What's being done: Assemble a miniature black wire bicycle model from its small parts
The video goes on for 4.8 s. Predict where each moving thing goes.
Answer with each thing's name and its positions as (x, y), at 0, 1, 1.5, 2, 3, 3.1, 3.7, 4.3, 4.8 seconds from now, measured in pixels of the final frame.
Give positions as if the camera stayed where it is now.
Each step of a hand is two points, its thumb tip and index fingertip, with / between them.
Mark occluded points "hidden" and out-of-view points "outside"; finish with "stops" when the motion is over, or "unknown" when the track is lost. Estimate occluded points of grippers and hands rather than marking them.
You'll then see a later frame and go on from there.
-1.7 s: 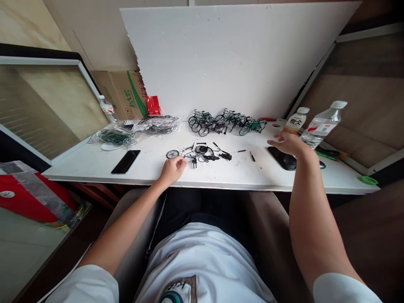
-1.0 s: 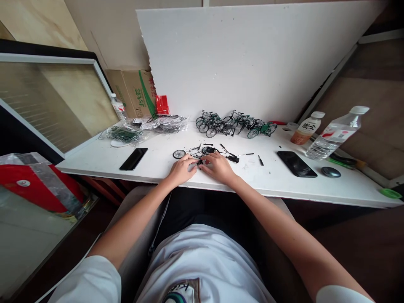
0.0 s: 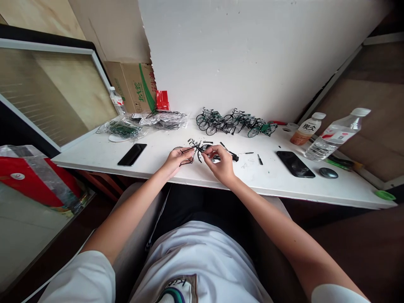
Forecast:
miniature black bicycle frame: (192, 151) (194, 153) (194, 153) (192, 153) (175, 142) (174, 141) (171, 140) (182, 147) (185, 149)
miniature spoked bicycle wheel: (179, 151) (179, 151) (179, 151) (179, 151) hidden hidden hidden (205, 149) (199, 151)
left hand: (195, 153)/(193, 150) (200, 161)/(196, 157) (201, 163)/(199, 158) (198, 158)/(194, 157) (184, 145)/(182, 143) (182, 144)/(180, 143) (180, 143)/(178, 140) (189, 148)/(187, 149) (193, 155)/(191, 153)
right hand: (203, 153)/(207, 154) (200, 158)/(201, 151) (201, 155)/(203, 155) (230, 145)/(228, 147) (184, 153)/(184, 146) (179, 151)/(181, 145) (176, 150)/(174, 144) (205, 145)/(204, 147) (199, 151)/(199, 153)

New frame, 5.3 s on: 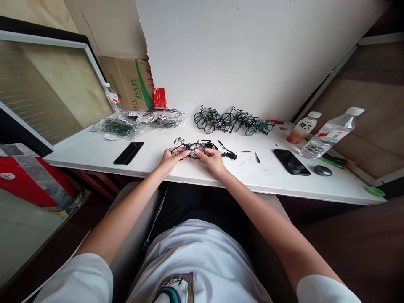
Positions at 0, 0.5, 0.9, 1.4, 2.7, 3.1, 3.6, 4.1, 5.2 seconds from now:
right hand: (196, 151)/(195, 152) (197, 149)/(195, 155) (197, 148)/(195, 153) (198, 147)/(196, 153) (194, 151)/(193, 156) (224, 144)/(224, 146) (212, 147)/(209, 148) (204, 153)/(205, 154) (205, 150)/(205, 151)

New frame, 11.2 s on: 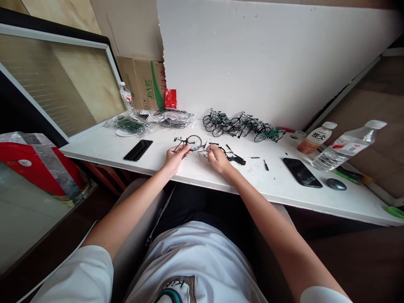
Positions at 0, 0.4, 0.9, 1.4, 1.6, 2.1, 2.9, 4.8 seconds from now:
miniature black bicycle frame: (182, 144) (187, 145) (187, 146) (187, 147) (187, 146) (188, 147) (191, 148) (186, 145)
miniature spoked bicycle wheel: (194, 143) (199, 144) (199, 145) (199, 145) (199, 145) (199, 146) (203, 149) (199, 144)
left hand: (192, 146)/(189, 147) (197, 147)/(192, 149) (197, 148)/(193, 150) (197, 149)/(193, 150) (197, 149)/(193, 150) (198, 150)/(194, 150) (201, 152)/(197, 151) (197, 150)/(193, 149)
right hand: (208, 151)/(208, 155) (200, 162)/(201, 164) (197, 162)/(196, 164) (196, 162)/(197, 164) (197, 162)/(199, 165) (204, 150)/(205, 154) (202, 150)/(207, 148) unknown

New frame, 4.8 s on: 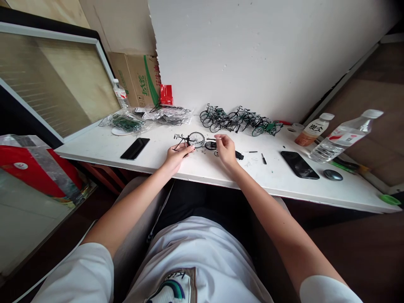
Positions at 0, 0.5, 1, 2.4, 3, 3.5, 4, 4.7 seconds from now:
miniature black bicycle frame: (183, 141) (170, 138) stops
miniature spoked bicycle wheel: (196, 140) (182, 136) stops
left hand: (194, 146)/(190, 145) (183, 142)/(178, 140) stops

